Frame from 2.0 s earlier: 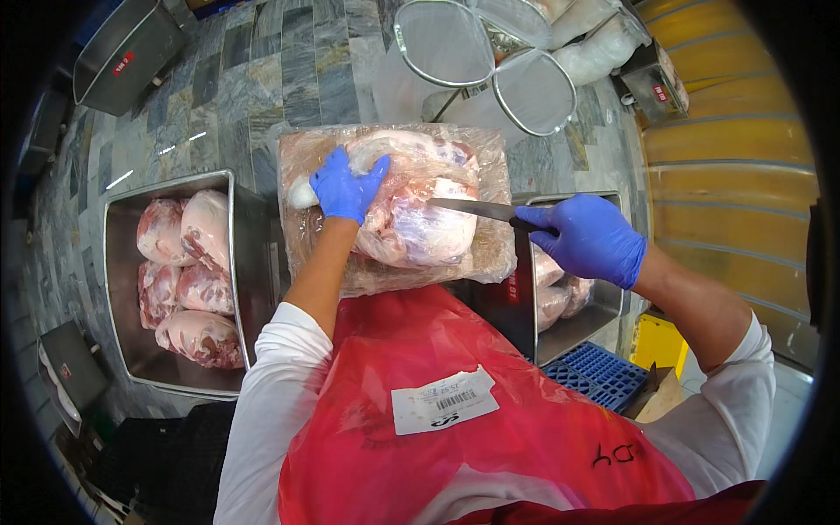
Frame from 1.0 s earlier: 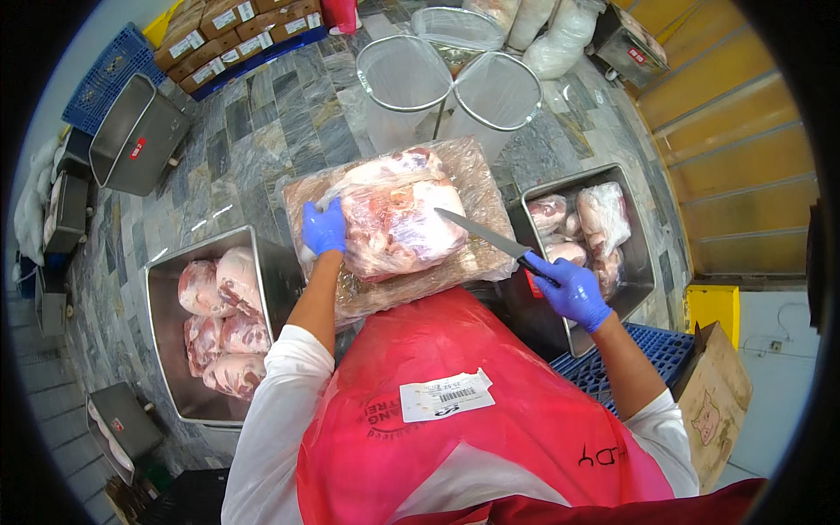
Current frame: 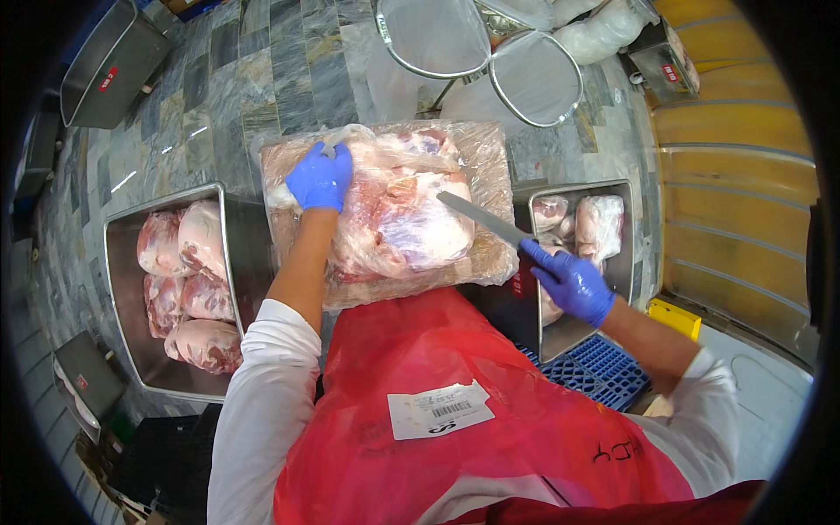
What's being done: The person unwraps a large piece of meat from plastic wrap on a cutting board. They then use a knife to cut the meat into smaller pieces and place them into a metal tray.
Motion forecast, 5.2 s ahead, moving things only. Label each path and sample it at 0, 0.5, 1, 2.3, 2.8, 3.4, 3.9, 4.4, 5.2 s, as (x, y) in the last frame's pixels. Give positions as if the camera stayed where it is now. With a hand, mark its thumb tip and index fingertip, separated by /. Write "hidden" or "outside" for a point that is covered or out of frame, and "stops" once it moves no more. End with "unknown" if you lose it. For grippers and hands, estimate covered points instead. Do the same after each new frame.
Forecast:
black-handled knife: (503, 230) (475, 239) (530, 254) (482, 239) (504, 256) (525, 269) (532, 254) (523, 253) (536, 190)
large piece of raw meat: (402, 203) (389, 202) (395, 196) (391, 208) (381, 198) (387, 196) (393, 204) (382, 207) (396, 203)
clear plastic meat wrap: (328, 181) (322, 176) (337, 167) (329, 181) (310, 178) (347, 177) (347, 177) (366, 172) (333, 209)
left hand: (339, 145)/(329, 156) (329, 144)/(316, 151) (378, 150)/(322, 138) (355, 145)/(309, 152) (298, 143)/(287, 154) (425, 167)/(405, 131) (450, 177)/(436, 157) (427, 160)/(411, 164) (388, 166)/(345, 145)
right hand: (535, 272)/(523, 241) (490, 277)/(488, 254) (555, 297)/(551, 270) (498, 280)/(498, 257) (526, 301)/(528, 273) (546, 315)/(545, 289) (560, 296)/(549, 272) (551, 298)/(540, 273) (582, 213)/(561, 194)

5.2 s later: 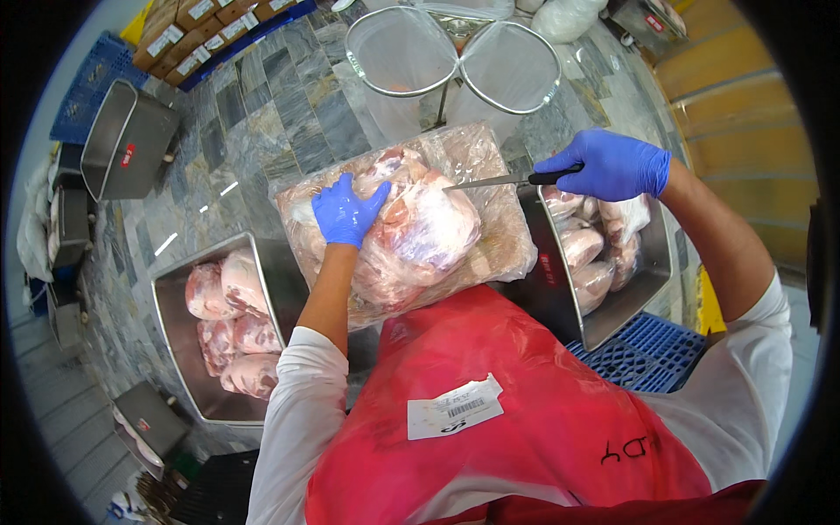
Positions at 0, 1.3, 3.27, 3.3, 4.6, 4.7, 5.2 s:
black-handled knife: (512, 179) (490, 219) (479, 221) (481, 220) (472, 198) stops
large piece of raw meat: (409, 220) (412, 226) (397, 212) (398, 212) (398, 230) (395, 231) (405, 237)
clear plastic meat wrap: (339, 236) (343, 253) (336, 246) (338, 245) (363, 228) (360, 228) (360, 221)
left hand: (387, 188)/(347, 178) (379, 187)/(346, 186) (366, 175)/(337, 179) (367, 173)/(336, 175) (408, 162)/(387, 164) (403, 167)/(386, 172) (404, 174)/(396, 185)
right hand: (562, 189)/(539, 175) (515, 257)/(514, 234) (503, 263)/(498, 239) (506, 262)/(500, 238) (406, 228)/(396, 204) (400, 228)/(392, 203) (405, 237)/(408, 212)

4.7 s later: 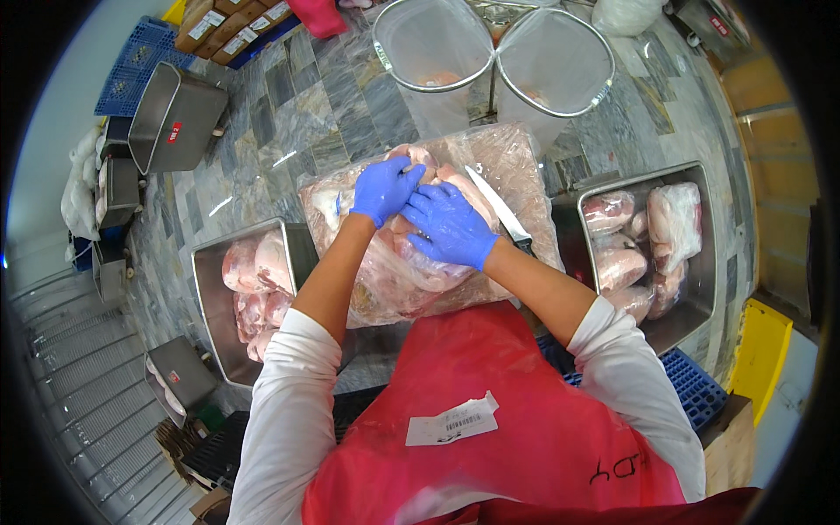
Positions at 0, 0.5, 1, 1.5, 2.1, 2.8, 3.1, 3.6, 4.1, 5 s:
black-handled knife: (503, 213) (503, 213) (503, 213) (503, 213) (503, 213) (503, 213) (503, 213) (503, 213) (503, 213) (549, 236)
large piece of raw meat: (420, 232) (419, 234) (419, 241) (420, 247) (418, 249) (423, 251) (422, 250) (421, 245) stops
clear plastic meat wrap: (365, 239) (370, 241) (369, 248) (369, 258) (377, 257) (378, 260) (376, 259) (379, 255) (374, 260) (371, 262)
left hand: (424, 171)/(409, 174) (423, 179)/(416, 190) (421, 175)/(415, 188) (426, 219)/(410, 208) (408, 194)/(402, 193) (447, 191)/(439, 194) (437, 184)/(429, 193) (423, 179)/(420, 190) (399, 222)/(377, 202) (389, 214)/(374, 205)
right hand: (412, 238)/(407, 211) (417, 248)/(424, 221) (425, 248)/(421, 226) (449, 248)/(436, 238) (441, 261)/(426, 237) (444, 258)/(434, 231) (450, 257)/(437, 230) (454, 244)/(450, 228) (463, 233)/(460, 219) (561, 281)/(571, 268)

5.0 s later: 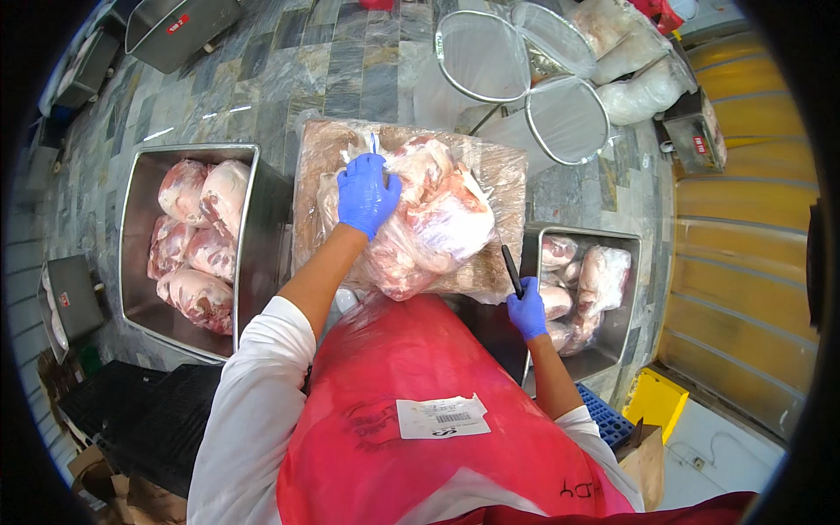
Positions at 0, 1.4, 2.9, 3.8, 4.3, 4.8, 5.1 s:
black-handled knife: (505, 255) (501, 256) (491, 253) (490, 244) (478, 246) stops
clear plastic meat wrap: (360, 217) (363, 216) (359, 218) (358, 206) (362, 200) (355, 206) (353, 205)
left hand: (394, 178)/(382, 164) (415, 172)/(394, 144) (386, 166)/(384, 156) (425, 159)/(437, 124) (426, 149)/(424, 144) (427, 152)/(417, 157) (428, 168)/(422, 179)
right hand: (511, 294)/(521, 285) (544, 306)/(546, 274) (500, 300)/(510, 276) (507, 294)/(515, 267) (484, 294)/(497, 268) (473, 291)/(488, 269) (474, 291)/(488, 269)

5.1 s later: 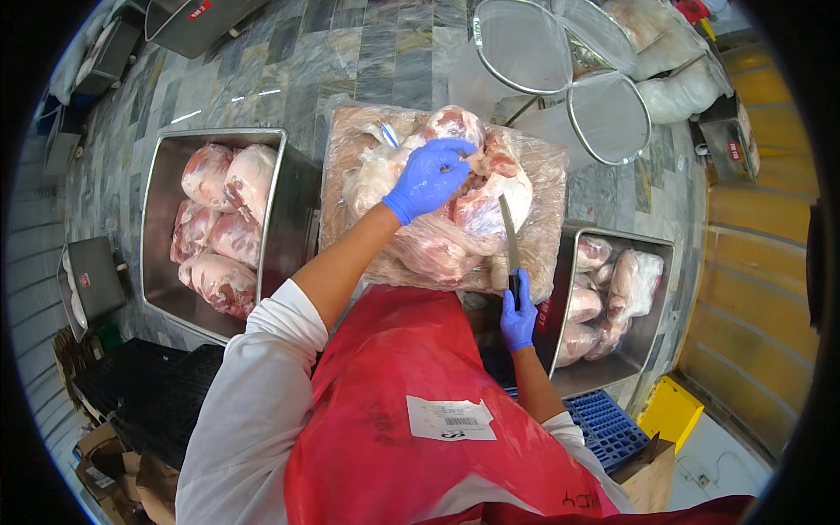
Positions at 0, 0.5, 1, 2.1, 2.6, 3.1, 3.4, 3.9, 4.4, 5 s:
black-handled knife: (512, 244) (514, 240) (511, 238) (511, 243) (508, 243) (510, 243) (524, 251) (556, 249) (547, 245) (502, 257)
clear plastic meat wrap: (387, 197) (385, 195) (388, 188) (387, 187) (387, 187) (387, 187) (390, 184) (398, 184) stops
left hand: (469, 162)/(462, 172) (461, 138)/(458, 148) (471, 168)/(469, 167) (461, 181)/(456, 172) (475, 176)/(469, 176) (471, 172)/(466, 172) (431, 152)/(422, 130) (430, 144)/(423, 122) (430, 145)/(428, 126) (413, 142)/(416, 126)
right hand: (508, 291)/(524, 269) (511, 289)/(526, 266) (509, 289)/(525, 266) (508, 291)/(525, 268) (505, 292)/(521, 268) (507, 293)/(524, 269) (536, 313)/(550, 283) (596, 304)/(593, 274) (574, 294)/(570, 258) (494, 296)/(508, 275)

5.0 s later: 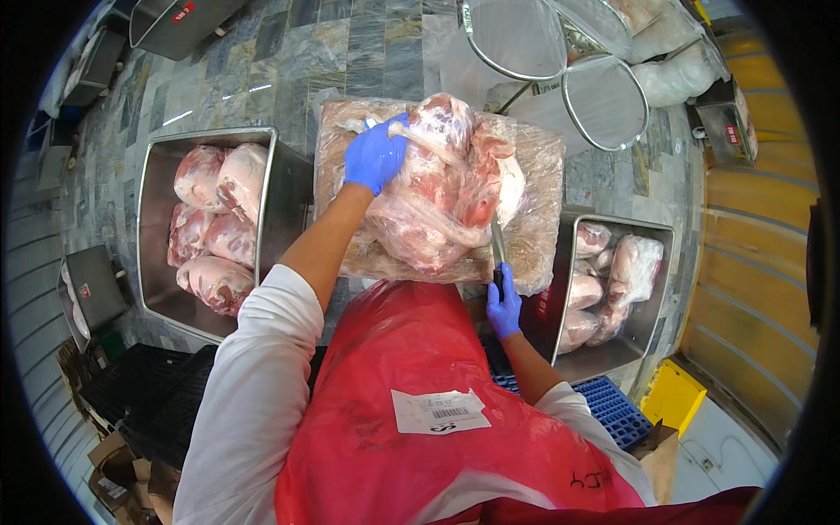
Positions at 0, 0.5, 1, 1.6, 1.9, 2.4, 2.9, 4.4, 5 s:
black-handled knife: (497, 245) (489, 241) (490, 243) (533, 270) (544, 276) (538, 279) (570, 298) (541, 194) (537, 253)
clear plastic meat wrap: (387, 184) (383, 178) (375, 168) (380, 183) (382, 178) (382, 172) (385, 172) (376, 189) (379, 183)
left hand: (400, 134)/(402, 117) (392, 128)/(391, 115) (385, 125)/(378, 111) (427, 243)/(443, 231) (442, 222)/(446, 211) (487, 201)/(478, 191) (485, 216)/(491, 196) (427, 146)/(426, 118) (418, 140)/(425, 117)
right hand: (492, 285)/(505, 263) (482, 277)/(497, 256) (488, 285)/(501, 259) (541, 324)/(558, 296) (549, 338)/(567, 309) (548, 331)/(559, 301) (583, 352)/(596, 322) (596, 220)/(586, 198) (555, 305)/(558, 273)

